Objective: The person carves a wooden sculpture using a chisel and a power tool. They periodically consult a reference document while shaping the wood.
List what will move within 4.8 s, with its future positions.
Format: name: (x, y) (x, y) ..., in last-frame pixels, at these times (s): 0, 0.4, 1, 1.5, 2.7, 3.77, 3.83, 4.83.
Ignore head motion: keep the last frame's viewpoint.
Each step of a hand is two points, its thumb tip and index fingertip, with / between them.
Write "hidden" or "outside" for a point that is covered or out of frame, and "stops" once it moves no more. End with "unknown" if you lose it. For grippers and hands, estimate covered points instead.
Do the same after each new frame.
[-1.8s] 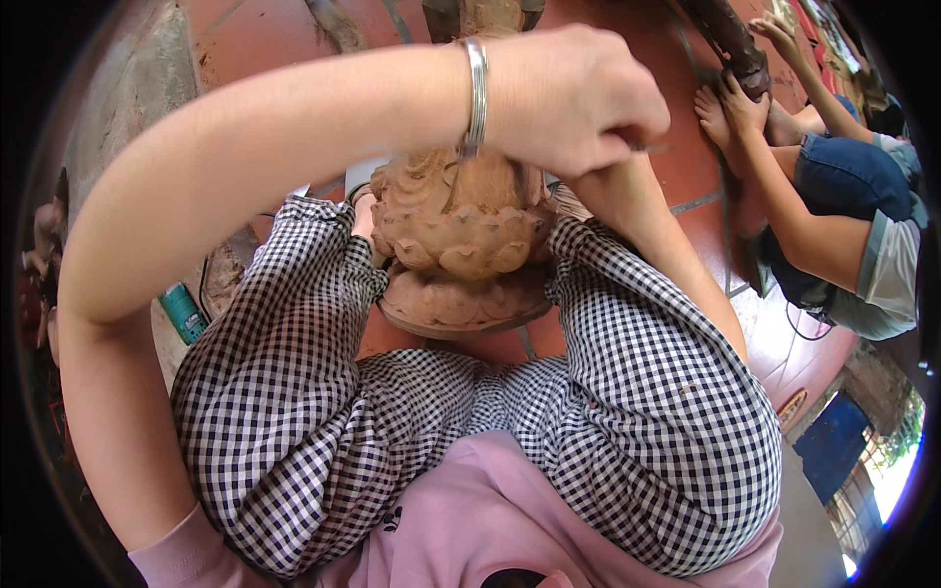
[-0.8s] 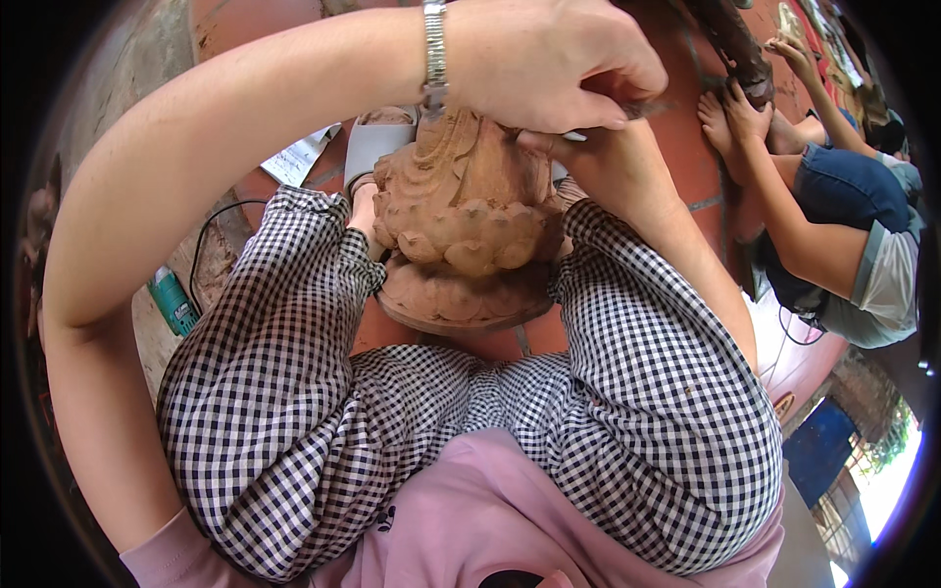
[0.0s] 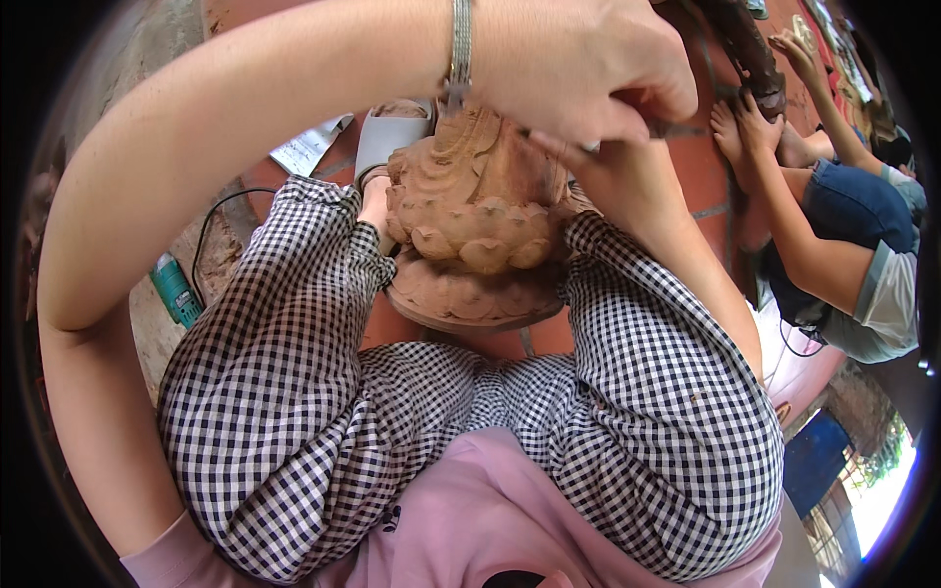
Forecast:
flat metal carving blade: (617, 137) (602, 147) (581, 125) (614, 179) (601, 169) (531, 145) (530, 139) (559, 137)
left hand: (618, 140)/(618, 124) (611, 138)/(612, 117) (605, 130)/(604, 111) (597, 177)/(602, 158) (585, 157)/(622, 135) (507, 166)/(520, 153) (527, 155)/(543, 143) (540, 145)/(572, 139)
right hand: (533, 167)/(545, 124) (524, 167)/(532, 109) (527, 152)/(541, 97) (535, 201)/(547, 155) (530, 170)/(540, 116) (506, 184)/(498, 107) (503, 171)/(496, 101) (496, 185)/(481, 123)

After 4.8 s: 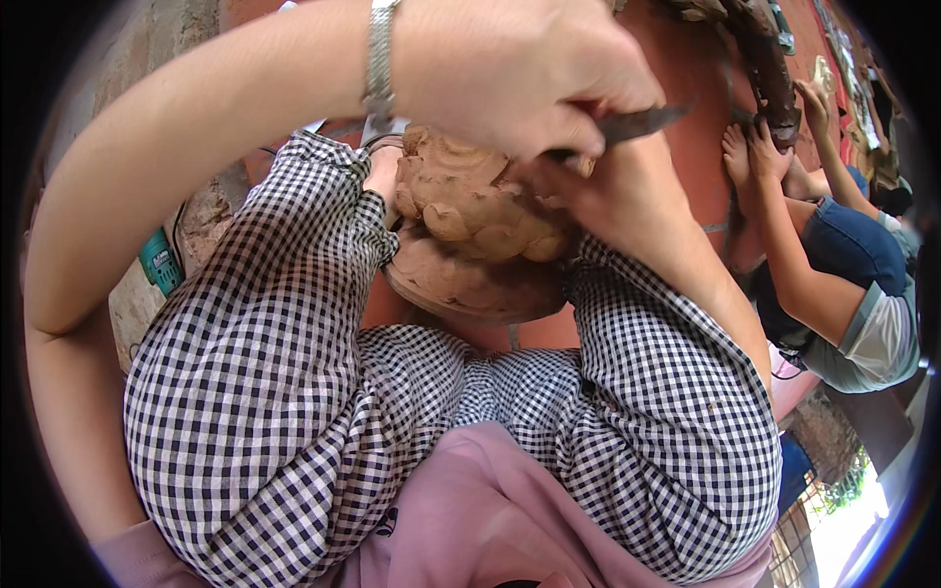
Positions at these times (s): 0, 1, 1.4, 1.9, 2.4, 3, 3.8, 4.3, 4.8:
flat metal carving blade: (606, 132) (662, 109) (664, 115) (635, 160) (660, 119) (771, 87) (575, 105) (566, 60) (563, 99)
left hand: (591, 137)/(623, 137) (625, 123)/(627, 116) (620, 126)/(618, 116) (610, 159)/(625, 146) (632, 117)/(642, 118) (711, 76)/(697, 77) (624, 112)/(602, 101) (620, 66)/(599, 60) (606, 98)/(576, 88)
right hand: (527, 170)/(524, 104) (562, 127)/(585, 82) (568, 127)/(580, 89) (549, 172)/(562, 123) (569, 139)/(588, 100) (644, 103)/(653, 65) (557, 148)/(523, 92) (547, 109)/(529, 77) (542, 131)/(522, 106)

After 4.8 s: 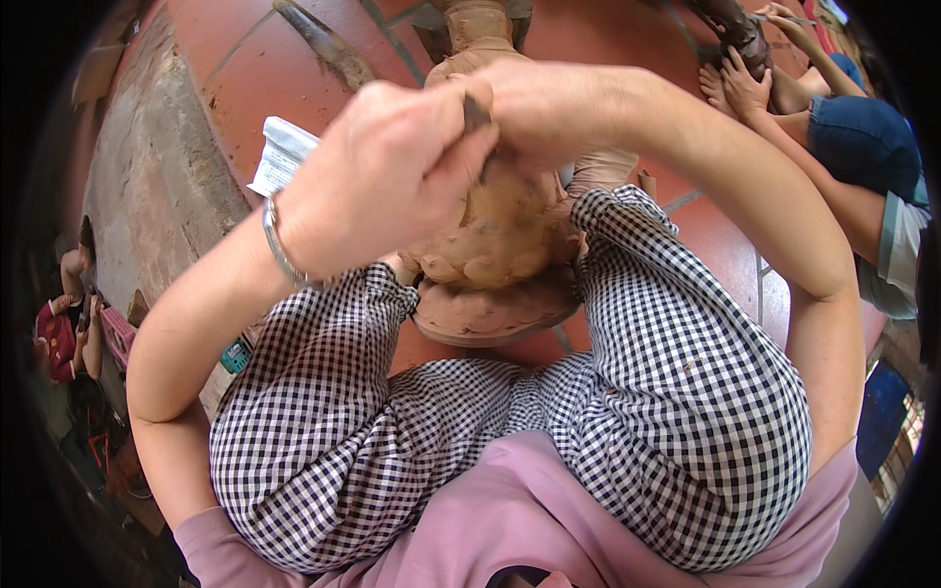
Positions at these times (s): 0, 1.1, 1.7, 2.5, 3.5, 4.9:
flat metal carving blade: (479, 135) (634, 14) (550, 176) (556, 145) (562, 111) (557, 104)
left hand: (489, 127)/(466, 131) (567, 29)/(526, 9) (555, 151)/(526, 145) (558, 115)/(536, 106) (585, 99)/(557, 92) (584, 93)/(559, 82)
right hand: (488, 164)/(463, 151) (529, 86)/(535, 63) (497, 196)/(506, 173) (491, 170)/(482, 120) (515, 136)/(526, 108) (512, 134)/(524, 110)

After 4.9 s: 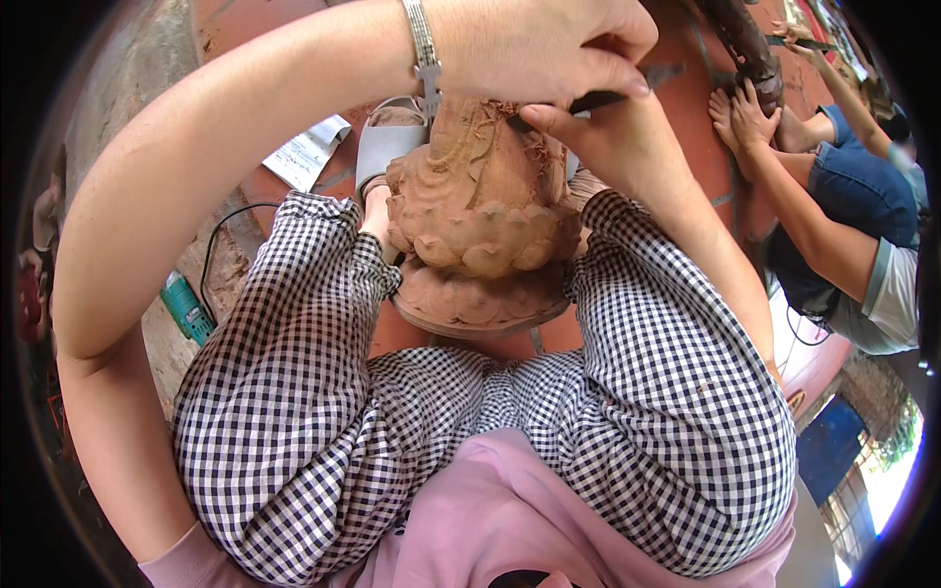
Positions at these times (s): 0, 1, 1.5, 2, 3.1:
flat metal carving blade: (591, 101) (633, 166) (606, 182) (601, 195) (576, 168)
wooden Buddha statue on lotus base: (488, 162) (508, 157) (488, 154) (497, 156) (497, 143)
left hand: (631, 97)/(607, 81) (502, 245)/(417, 137) (452, 228)/(430, 123) (459, 242)/(433, 130) (401, 172)/(377, 109)
right hand: (532, 123)/(548, 101) (593, 153)/(592, 160) (567, 184)/(563, 179) (573, 189)/(576, 195) (543, 204)/(547, 201)

